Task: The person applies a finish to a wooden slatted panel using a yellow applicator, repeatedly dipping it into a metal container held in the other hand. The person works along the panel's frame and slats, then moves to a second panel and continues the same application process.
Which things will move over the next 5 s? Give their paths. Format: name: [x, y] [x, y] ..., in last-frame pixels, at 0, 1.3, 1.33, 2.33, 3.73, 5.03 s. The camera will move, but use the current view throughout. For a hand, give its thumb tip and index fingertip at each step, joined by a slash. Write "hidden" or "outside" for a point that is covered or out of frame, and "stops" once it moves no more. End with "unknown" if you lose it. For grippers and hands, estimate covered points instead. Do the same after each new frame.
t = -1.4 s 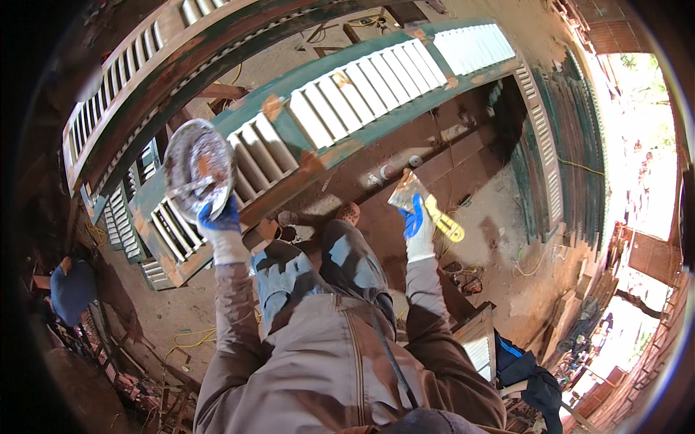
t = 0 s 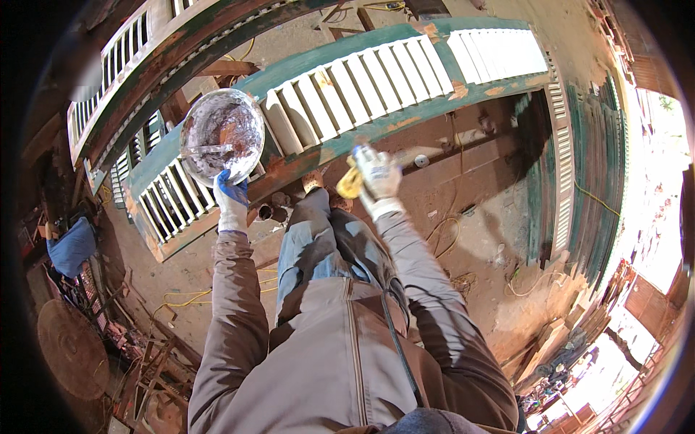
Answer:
round metal bowl of filler: [221, 138] [217, 146] [217, 146] [201, 20] outside outside
yellow-handled putty knife: [354, 176] [446, 135] [449, 130] [481, 112] [378, 18] [368, 21]
left hand: [224, 171]/[227, 162] [215, 181]/[219, 175] [215, 179]/[218, 172] [188, 64]/[197, 59] [307, 162]/[321, 160] [320, 139]/[335, 162]
right hand: [361, 166]/[357, 150] [427, 128]/[427, 120] [432, 123]/[432, 116] [476, 95]/[465, 95] [365, 25]/[354, 27] [363, 22]/[355, 28]

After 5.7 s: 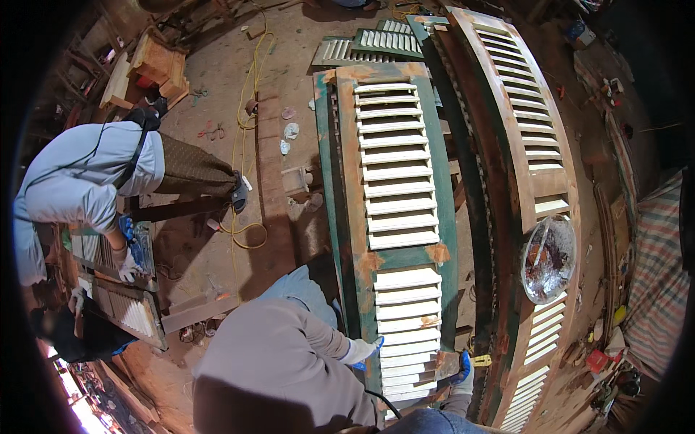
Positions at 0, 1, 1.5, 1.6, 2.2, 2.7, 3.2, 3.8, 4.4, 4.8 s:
yellow-handled putty knife: [463, 363] [455, 423] [437, 429] [431, 428] outside outside outside outside outside outside
green shutter panel with white slats: [410, 334] [415, 353] [405, 381] [418, 394] [420, 397] [424, 383] [415, 364] [406, 372] stops
left hand: [383, 345]/[368, 359] [391, 346]/[387, 353] [407, 270]/[432, 247] [427, 238]/[452, 215] [425, 217]/[421, 212] [453, 203]/[450, 199] [409, 351]/[444, 344] [406, 355]/[438, 346] [408, 355]/[441, 345] [409, 355]/[444, 345]
right hand: [470, 353]/[459, 352] [464, 411]/[464, 396] [434, 422]/[433, 411] [432, 420]/[432, 410] [411, 430]/[411, 421] [424, 421]/[432, 415] outside outside outside outside

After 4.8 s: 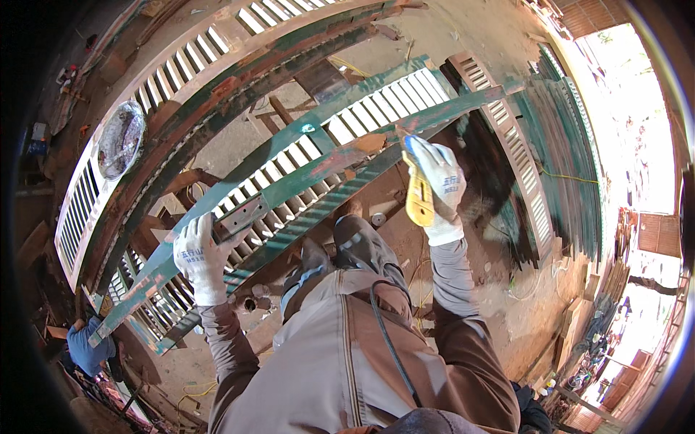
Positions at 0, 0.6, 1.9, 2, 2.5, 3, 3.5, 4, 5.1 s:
yellow-handled putty knife: [414, 176] [381, 185] [402, 179] [392, 188] [363, 168] [381, 162] [378, 166] [381, 161] [411, 143]
green shutter panel with white slats: [255, 219] [256, 215] [247, 207] [247, 206] [248, 197] [243, 196] [240, 197] [242, 193] [250, 191]
left hand: [242, 231]/[207, 213] [235, 230]/[207, 210] [230, 217]/[199, 197] [229, 218]/[199, 197] [220, 209]/[191, 191] [216, 209]/[189, 194] [214, 211]/[181, 191] [211, 207]/[183, 187] [225, 208]/[192, 191]
right hand: [406, 170]/[406, 147] [386, 178]/[386, 150] [404, 158]/[405, 145] [391, 164]/[394, 154] [360, 155]/[355, 142] [373, 154]/[369, 144] [372, 160]/[360, 151] [373, 154]/[361, 143] [404, 137]/[384, 125]

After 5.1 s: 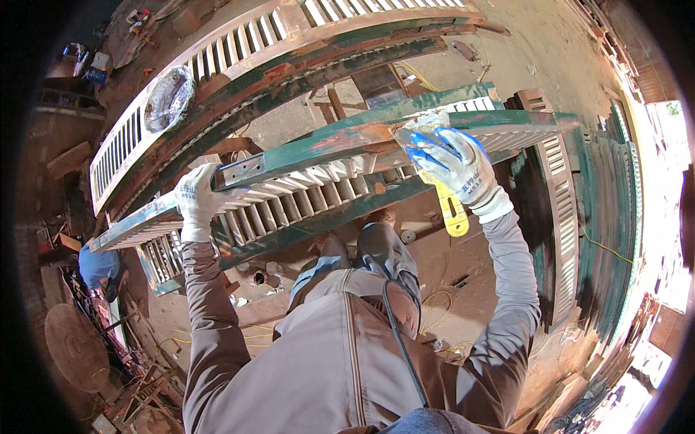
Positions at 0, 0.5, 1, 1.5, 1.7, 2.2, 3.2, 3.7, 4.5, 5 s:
yellow-handled putty knife: [438, 174] [461, 170] [472, 179] [578, 190] [584, 187] [577, 163] [580, 160] [582, 155] [374, 135] [314, 129]
green shutter panel with white slats: [269, 180] [267, 181] [268, 183] [312, 198] [309, 199] [319, 190] [314, 196] [317, 191] [285, 190] [238, 213]
left hand: [242, 190]/[215, 166] [242, 193]/[215, 169] [241, 195]/[216, 170] [293, 205]/[276, 174] [290, 208]/[272, 182] [286, 202]/[266, 176] [284, 203]/[265, 177] [289, 201]/[270, 173] [306, 189]/[279, 170] [150, 213]/[142, 209]
right hand: [433, 165]/[413, 148] [458, 160]/[440, 137] [472, 169]/[469, 141] [571, 175]/[575, 172] [582, 173]/[581, 170] [574, 154]/[580, 144] [574, 156]/[575, 151] [578, 150]/[577, 145] [341, 124]/[335, 103] [288, 118]/[292, 97]

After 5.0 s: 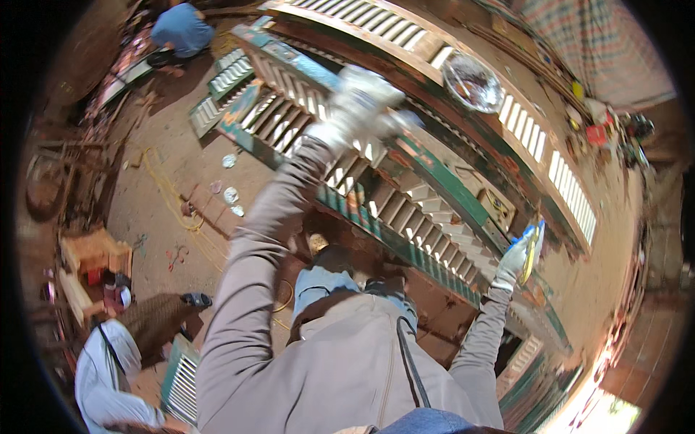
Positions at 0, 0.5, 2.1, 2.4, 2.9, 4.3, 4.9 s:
yellow-handled putty knife: [532, 247] [537, 245] [377, 196] [365, 188] [405, 200] [393, 196] [382, 188]
green shutter panel with white slats: [465, 230] [469, 217] [405, 155] [409, 157] [413, 154] [407, 156] [401, 151]
left hand: [408, 125]/[395, 105] [348, 88]/[341, 88] [354, 96]/[341, 99] stops
right hand: [532, 228]/[540, 220] [529, 235]/[535, 227] [383, 182]/[391, 163] [380, 176]/[390, 160] [404, 188]/[417, 168] [404, 184]/[415, 172] [390, 177]/[395, 162]

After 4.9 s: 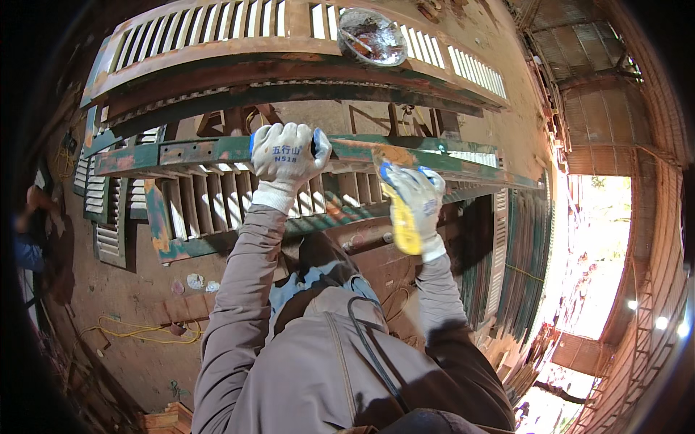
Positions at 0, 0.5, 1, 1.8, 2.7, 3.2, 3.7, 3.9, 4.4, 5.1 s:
yellow-handled putty knife: [396, 202] [384, 194] [436, 183] [386, 182] [363, 126] [382, 120] [391, 119] [423, 122] [152, 209] [145, 208]
green shutter panel with white slats: [404, 169] [405, 171] [413, 169] [389, 172] [345, 162] [350, 169] [320, 157] [290, 168] [247, 173] [247, 150]
left hand: [317, 132]/[304, 143] [318, 133]/[305, 141] [318, 131]/[306, 140] [312, 136]/[302, 140] [83, 160]/[97, 143] [84, 157]/[96, 141] [108, 138]/[103, 130] [111, 105]/[127, 111] [110, 131]/[136, 127] [112, 133]/[137, 132]
right hand: [394, 188]/[390, 173] [385, 187]/[388, 164] [420, 175]/[426, 163] [372, 176]/[372, 161] [343, 123]/[348, 112] [357, 124]/[362, 105] [373, 122]/[378, 101] [399, 126]/[408, 100] [152, 188]/[141, 158] [148, 190]/[141, 167]

